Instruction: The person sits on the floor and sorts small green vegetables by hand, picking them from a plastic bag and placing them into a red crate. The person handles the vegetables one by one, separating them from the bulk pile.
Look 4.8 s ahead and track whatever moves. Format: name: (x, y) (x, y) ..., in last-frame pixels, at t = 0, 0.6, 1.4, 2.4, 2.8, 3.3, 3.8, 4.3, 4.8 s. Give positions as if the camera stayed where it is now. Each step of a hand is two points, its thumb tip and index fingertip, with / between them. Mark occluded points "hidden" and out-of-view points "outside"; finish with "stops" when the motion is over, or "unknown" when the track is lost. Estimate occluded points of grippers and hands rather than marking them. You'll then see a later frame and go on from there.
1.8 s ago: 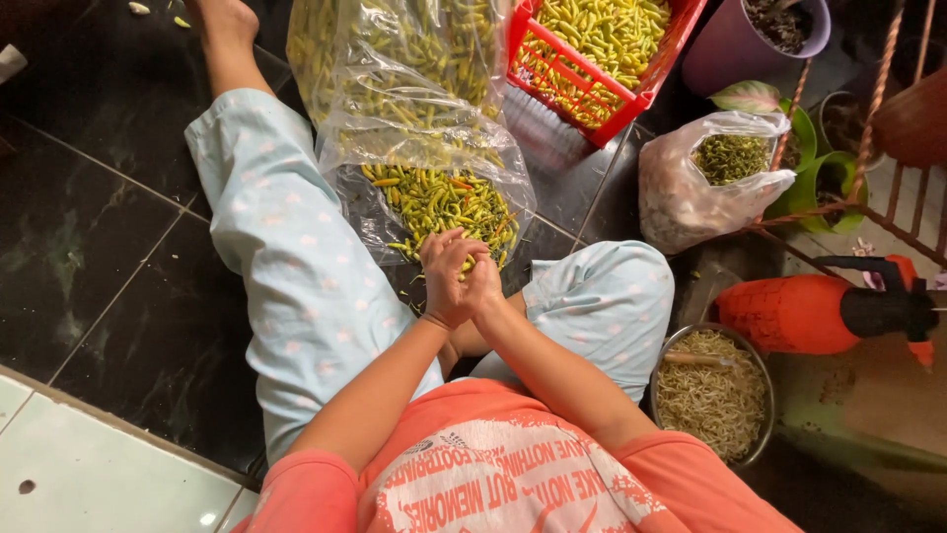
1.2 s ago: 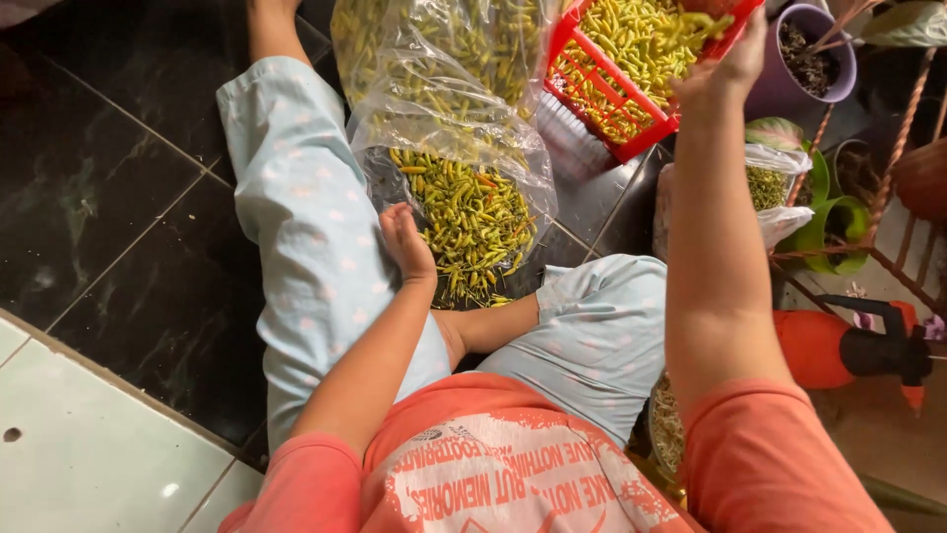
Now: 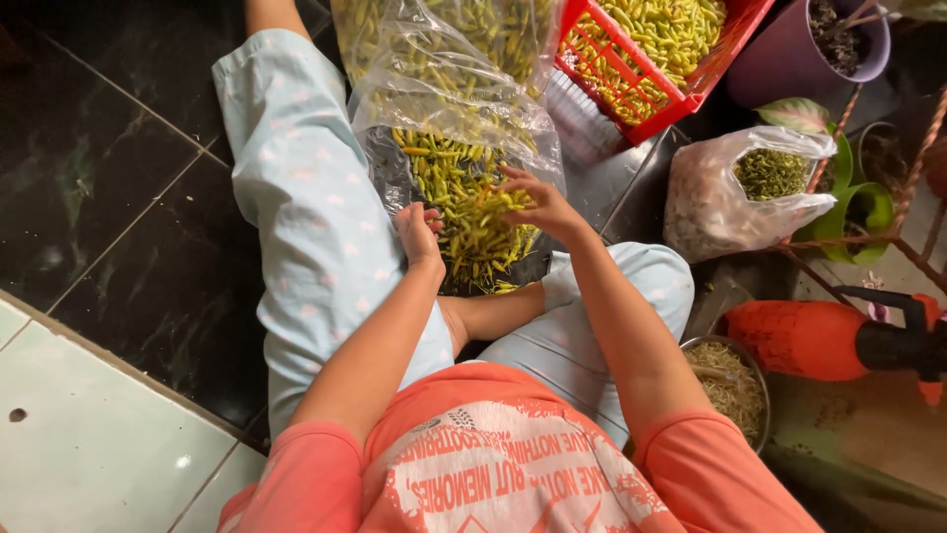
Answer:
left hand: (418, 206)/(419, 204) (444, 213)/(444, 208) (421, 190)/(427, 192) (489, 228)/(486, 219) (465, 217)/(462, 217) (483, 220)/(477, 214) (450, 199)/(456, 197) (453, 210)/(446, 205) (471, 207)/(466, 211)
right hand: (498, 220)/(494, 191) (480, 223)/(480, 216) (451, 248)/(445, 247) (495, 216)/(503, 228) (501, 218)/(501, 203) (484, 209)/(487, 208) (496, 217)/(480, 200) (470, 223)/(485, 213) (474, 206)/(481, 207)

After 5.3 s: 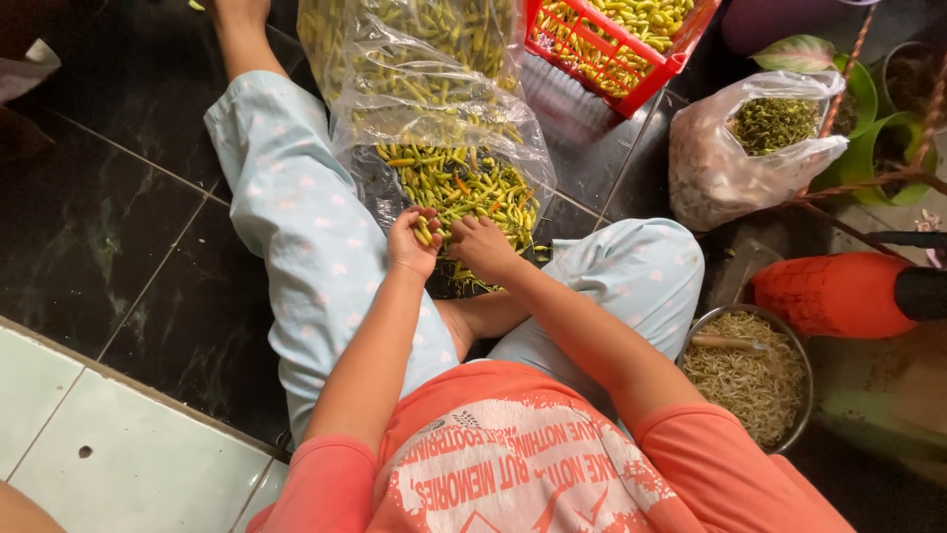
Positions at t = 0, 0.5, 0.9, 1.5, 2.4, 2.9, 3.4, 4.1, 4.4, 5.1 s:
handful of green chilies: (425, 230) (457, 251) (448, 240) (451, 250) (438, 234) (433, 235) (443, 244) (452, 249) stops
left hand: (417, 211)/(419, 210) (470, 218)/(470, 222) (465, 223)/(463, 221) (466, 217)/(459, 218) (435, 209)/(439, 210) (430, 207)/(428, 210) (447, 215)/(442, 215) (464, 215)/(463, 219) (458, 213)/(463, 216) (475, 227)/(470, 224)
right hand: (457, 260)/(456, 255) (469, 209)/(474, 209) (491, 190)/(499, 204) (467, 217)/(463, 213) (494, 232)/(493, 221) (494, 238)/(487, 229) (502, 220)/(501, 218) (465, 213)/(467, 213) (490, 202)/(488, 196) (467, 217)/(468, 209)

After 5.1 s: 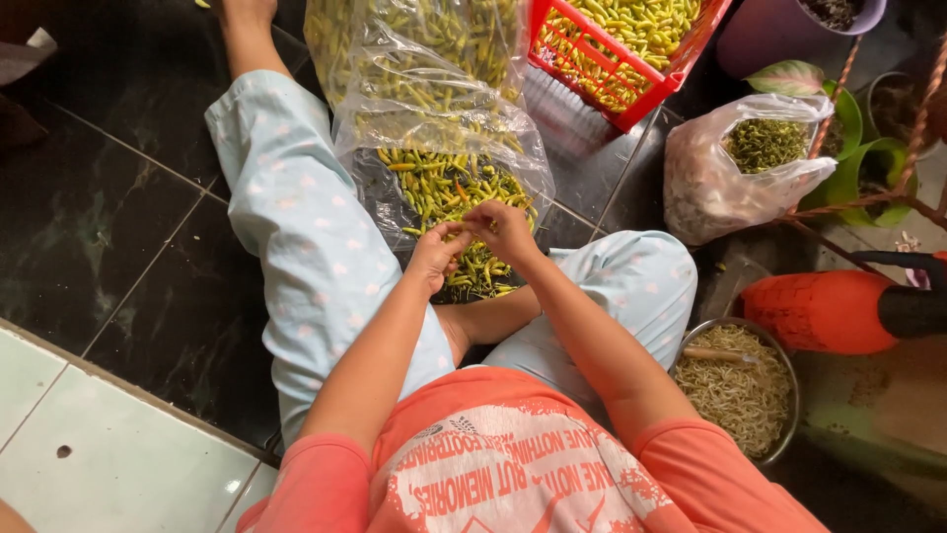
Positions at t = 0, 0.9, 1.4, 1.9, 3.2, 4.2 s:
handful of green chilies: (451, 247) (432, 238) (442, 247) (446, 253) (433, 249) (433, 243)
left hand: (473, 231)/(468, 229) (432, 214)/(438, 216) (443, 228)/(442, 224) (466, 225)/(464, 223) (434, 220)/(435, 219) (432, 207)/(436, 221)
right hand: (465, 221)/(467, 213) (480, 222)/(460, 213) (470, 214)/(471, 211) (470, 212)/(464, 221) (462, 236)/(467, 227) (520, 213)/(522, 201)

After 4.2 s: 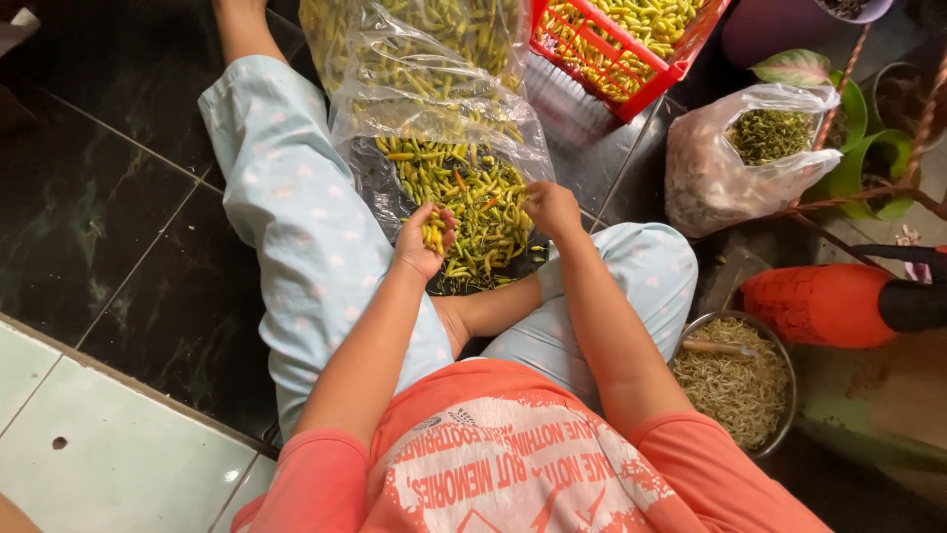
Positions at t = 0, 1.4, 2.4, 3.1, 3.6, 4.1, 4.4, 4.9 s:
left hand: (432, 198)/(436, 212) (458, 213)/(460, 214) (435, 196)/(435, 200) (462, 216)/(462, 223) (447, 207)/(448, 216) (466, 218)/(464, 220) (465, 221)/(465, 220) (438, 197)/(446, 212)
right hand: (521, 204)/(523, 192) (465, 216)/(471, 214) (479, 233)/(483, 233) (463, 236)/(468, 230) (462, 218)/(464, 220) (472, 212)/(472, 208) (467, 215)/(469, 216) (484, 255)/(492, 236)

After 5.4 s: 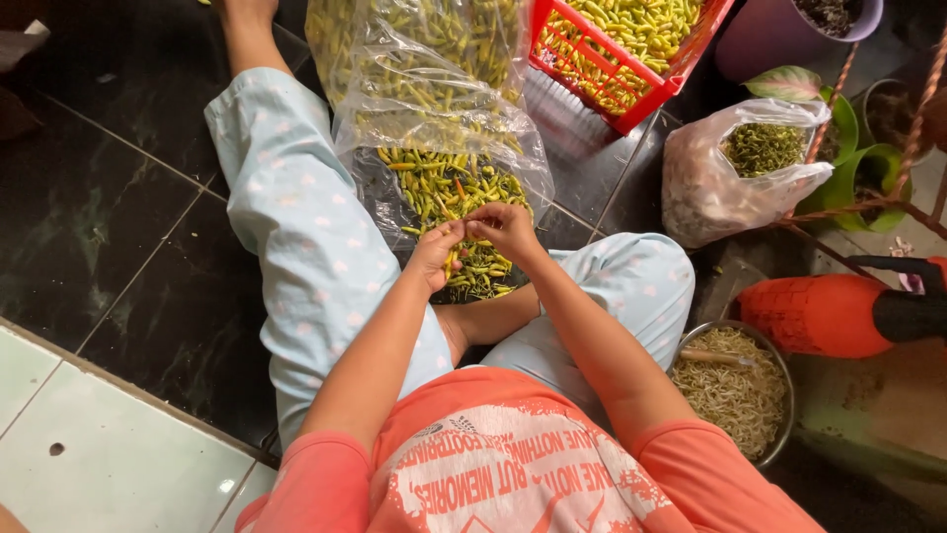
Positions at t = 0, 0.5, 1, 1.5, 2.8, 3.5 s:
handful of green chilies: (451, 258) (447, 245) (441, 245) (446, 237) (502, 231) hidden
left hand: (465, 222)/(468, 226) (455, 216)/(459, 213) (455, 217)/(455, 219) (466, 223)/(465, 231) (441, 237)/(456, 216) (469, 285)/(423, 252)
right hand: (466, 224)/(467, 220) (499, 208)/(493, 194) (474, 212)/(479, 207) (466, 210)/(472, 216) (507, 209)/(494, 205) (530, 267)/(555, 225)

